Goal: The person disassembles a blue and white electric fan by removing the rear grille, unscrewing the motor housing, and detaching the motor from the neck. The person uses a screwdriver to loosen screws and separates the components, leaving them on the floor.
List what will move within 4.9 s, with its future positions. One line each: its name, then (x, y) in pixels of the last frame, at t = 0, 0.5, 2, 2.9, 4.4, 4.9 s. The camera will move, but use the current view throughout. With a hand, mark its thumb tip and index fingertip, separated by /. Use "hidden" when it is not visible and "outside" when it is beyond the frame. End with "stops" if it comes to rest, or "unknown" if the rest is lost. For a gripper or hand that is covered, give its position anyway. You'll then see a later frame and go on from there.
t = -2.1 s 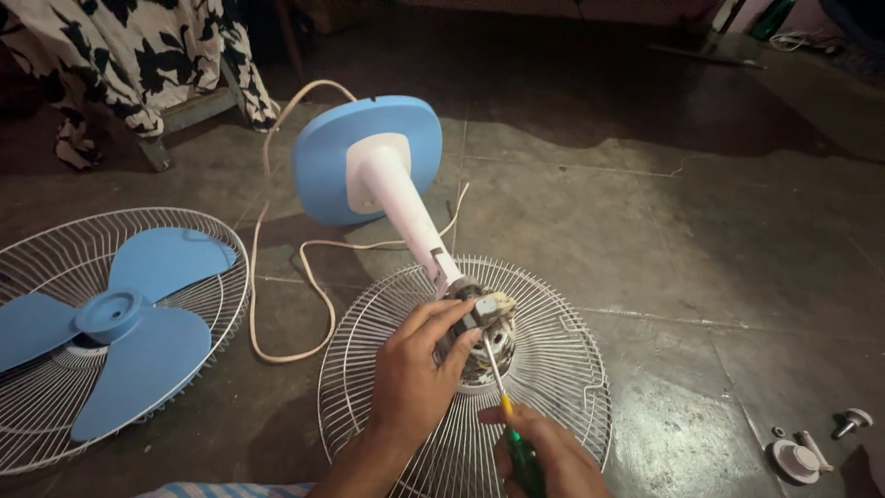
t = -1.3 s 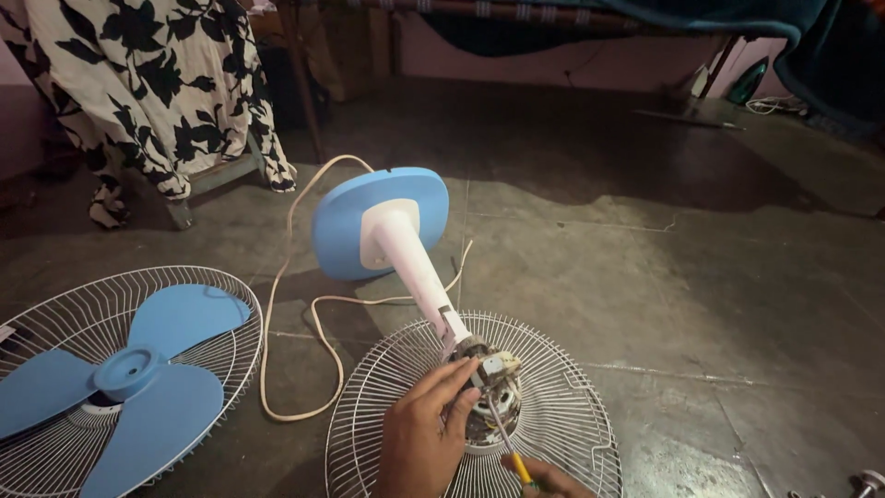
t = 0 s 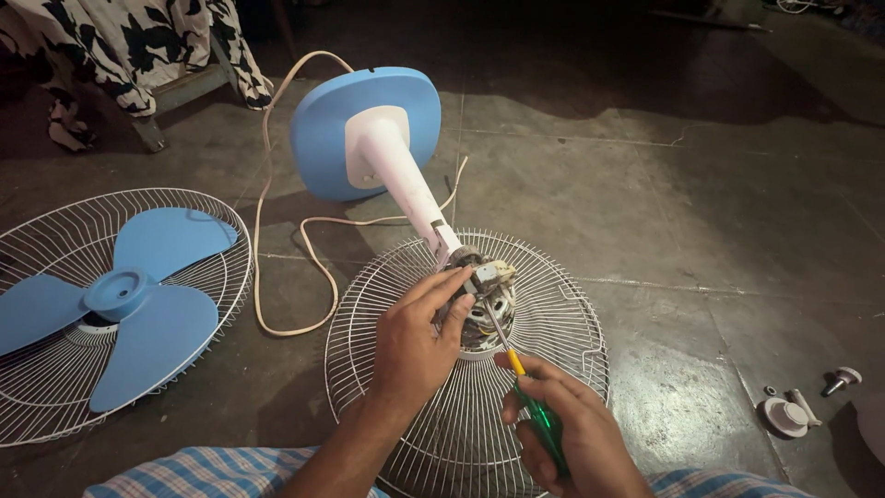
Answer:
right hand: (530, 375)/(509, 362) (527, 379)/(504, 366) (522, 383)/(508, 368) (517, 392)/(519, 343) (512, 388)/(519, 357) (515, 385)/(514, 356)

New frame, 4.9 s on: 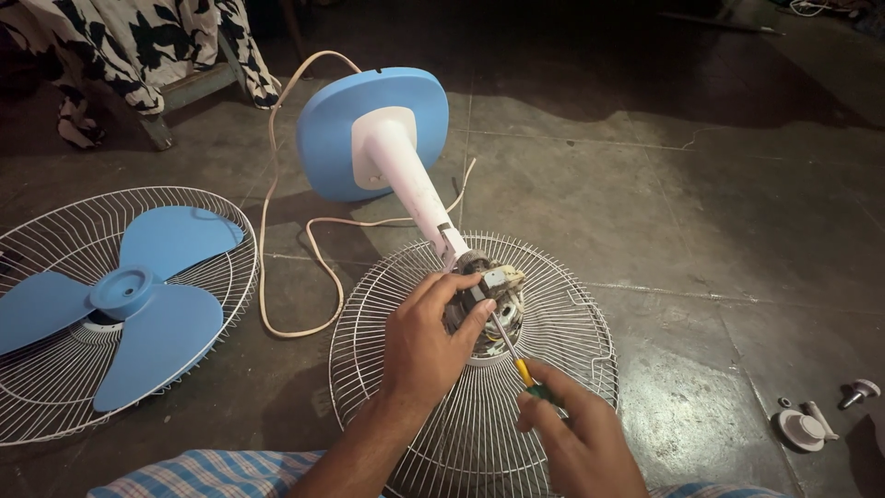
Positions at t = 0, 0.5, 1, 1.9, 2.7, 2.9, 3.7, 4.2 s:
green and yellow screwdriver: (530, 383) (532, 381) (531, 373) (527, 363) (527, 374) stops
left hand: (492, 303)/(475, 278) (489, 296)/(465, 268) (471, 287)/(472, 281) (466, 288)/(468, 280) (487, 301)/(472, 284) stops
right hand: (526, 389)/(524, 360) (533, 386)/(522, 377) (553, 364)/(504, 380) (521, 366)/(515, 379) (526, 386)/(522, 361) (523, 380)/(527, 354) (537, 365)/(525, 384) (516, 375)/(531, 358)

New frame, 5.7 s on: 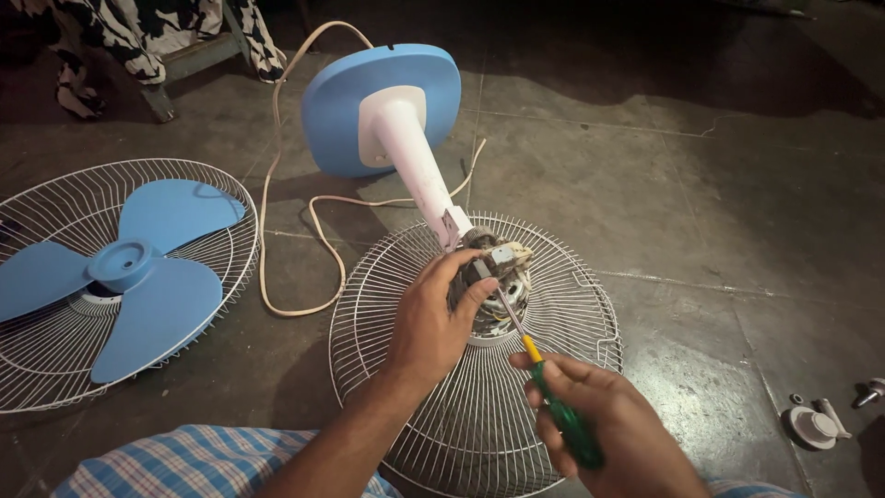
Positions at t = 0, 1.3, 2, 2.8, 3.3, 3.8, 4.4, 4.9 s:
right hand: (552, 363)/(520, 366) (533, 380)/(534, 352) (533, 387)/(547, 370) (537, 383)/(541, 341) (553, 360)/(533, 375) (567, 377)/(551, 365) (540, 399)/(542, 349) (541, 387)/(541, 344)

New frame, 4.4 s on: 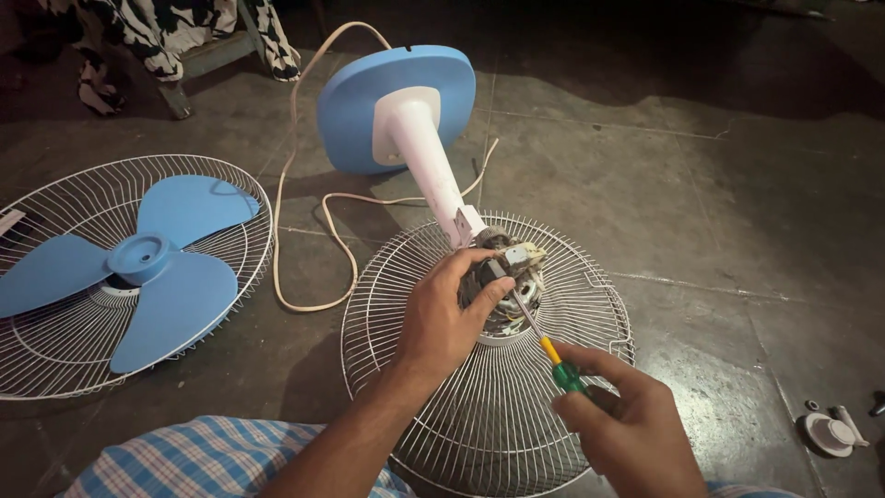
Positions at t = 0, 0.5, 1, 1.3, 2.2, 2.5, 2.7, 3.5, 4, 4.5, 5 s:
green and yellow screwdriver: (556, 360) (553, 357) (562, 358) (556, 350) (564, 350) (572, 347) (570, 353) (566, 346) (559, 350) (565, 349) (555, 349)
right hand: (550, 400)/(553, 350) (552, 387)/(552, 344) (557, 370)/(558, 351) (570, 361)/(548, 361) (591, 359)/(561, 368) (583, 361)/(568, 340) (568, 374)/(571, 335) (569, 358)/(577, 345) (557, 369)/(572, 360) (559, 373)/(578, 356) (547, 379)/(561, 350)

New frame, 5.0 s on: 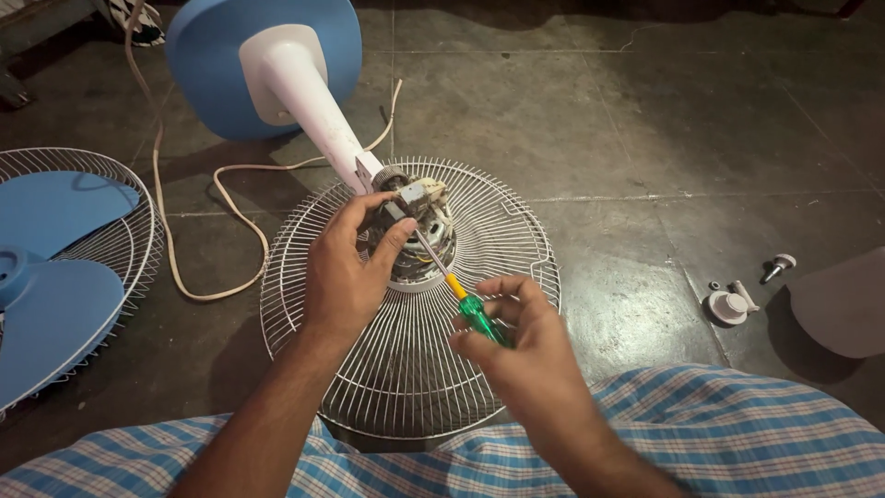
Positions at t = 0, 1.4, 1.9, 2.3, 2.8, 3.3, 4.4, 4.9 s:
right hand: (455, 326)/(470, 294) (469, 321)/(476, 315) (467, 306)/(471, 311) (468, 315)/(486, 302) (477, 298)/(477, 309) (458, 315)/(481, 311) (457, 310)/(462, 305) (451, 309)/(470, 308)

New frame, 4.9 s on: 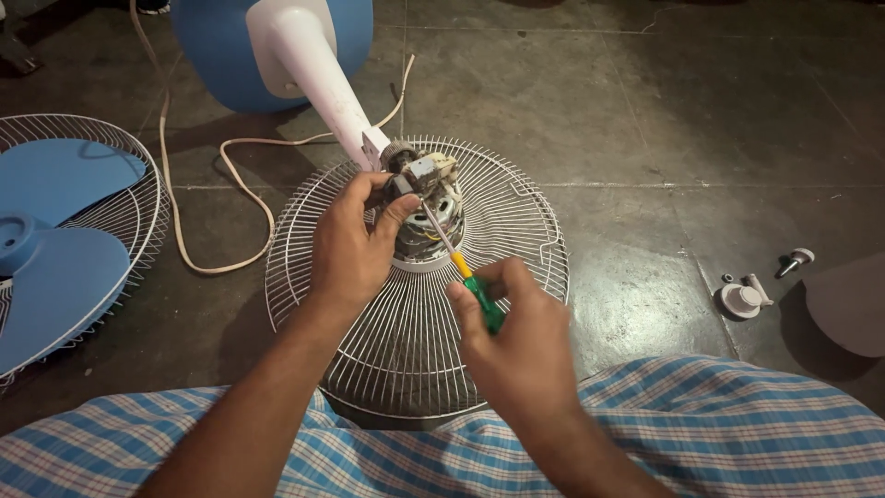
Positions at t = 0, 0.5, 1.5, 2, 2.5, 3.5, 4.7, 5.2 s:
right hand: (453, 287)/(472, 287) (464, 288)/(484, 279) (462, 291)/(486, 285) (463, 294)/(475, 276) (463, 288)/(483, 282) (465, 286)/(491, 285) (453, 287)/(482, 284) (458, 284)/(473, 285)

